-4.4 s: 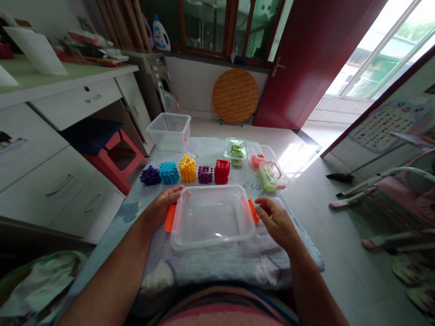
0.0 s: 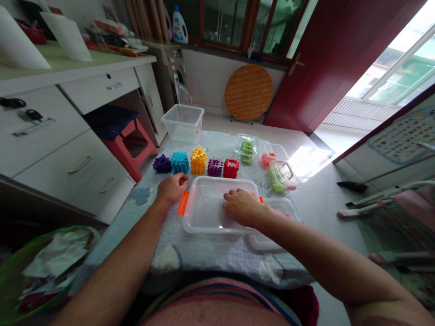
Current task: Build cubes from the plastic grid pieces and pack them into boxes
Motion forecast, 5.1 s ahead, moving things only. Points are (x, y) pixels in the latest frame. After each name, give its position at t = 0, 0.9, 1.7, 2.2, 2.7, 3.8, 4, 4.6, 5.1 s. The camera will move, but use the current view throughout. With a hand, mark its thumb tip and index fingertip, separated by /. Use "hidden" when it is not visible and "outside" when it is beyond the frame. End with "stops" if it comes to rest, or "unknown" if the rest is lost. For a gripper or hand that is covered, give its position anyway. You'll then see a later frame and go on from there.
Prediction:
stack of red grid pieces with white window: (231, 166) (231, 166) (229, 164) (228, 165) (231, 162) (217, 222) (219, 223) stops
right hand: (228, 210)/(231, 211) (234, 164)/(231, 156) (229, 173)/(225, 155) (230, 174)/(224, 157) (233, 169)/(227, 152) (209, 223)/(209, 218) (212, 215)/(213, 221) (240, 206)/(235, 212) (245, 223)/(243, 227)

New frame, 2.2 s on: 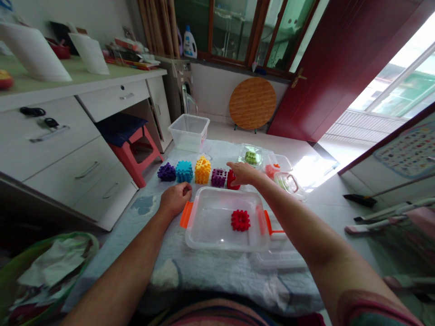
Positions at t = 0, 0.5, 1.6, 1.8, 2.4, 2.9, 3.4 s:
stack of red grid pieces with white window: (232, 176) (235, 173) (220, 236) (221, 237) (225, 235) stops
right hand: (233, 185)/(228, 167) (237, 180)/(231, 163) (211, 237)/(211, 231) (214, 228)/(215, 234) (245, 220)/(239, 226) (249, 239)/(246, 242) (249, 235)/(245, 239)

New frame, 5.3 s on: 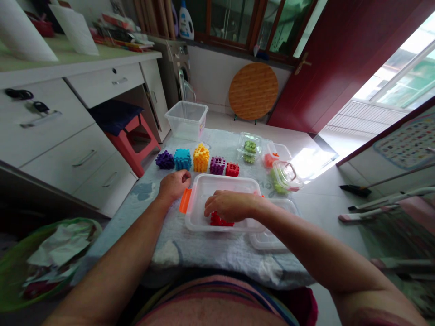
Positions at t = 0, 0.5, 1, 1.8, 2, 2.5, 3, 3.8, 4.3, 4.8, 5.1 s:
stack of red grid pieces with white window: (221, 220) (230, 224) (240, 219) stops
stack of red grid pieces: (232, 169) (232, 169) (232, 169) (232, 169) (234, 171) (234, 173) (235, 171) (225, 205) stops
left hand: (189, 180)/(190, 179) (189, 180)/(190, 180) (190, 180)/(190, 180) (229, 169)/(237, 161) (230, 176)/(237, 167) (228, 179)/(235, 174) (231, 179)/(236, 173) (216, 211)/(225, 201) (221, 213)/(228, 198) unknown
right hand: (220, 213)/(207, 221) (230, 218)/(231, 221) (239, 186)/(229, 189) (264, 193)/(259, 195) (269, 195)/(261, 192) (262, 189)/(261, 194) stops

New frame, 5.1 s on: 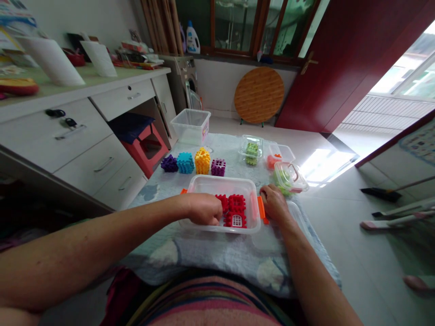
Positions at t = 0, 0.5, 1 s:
left hand: (214, 224)/(211, 231) (216, 224)/(211, 227) (217, 215)/(209, 220)

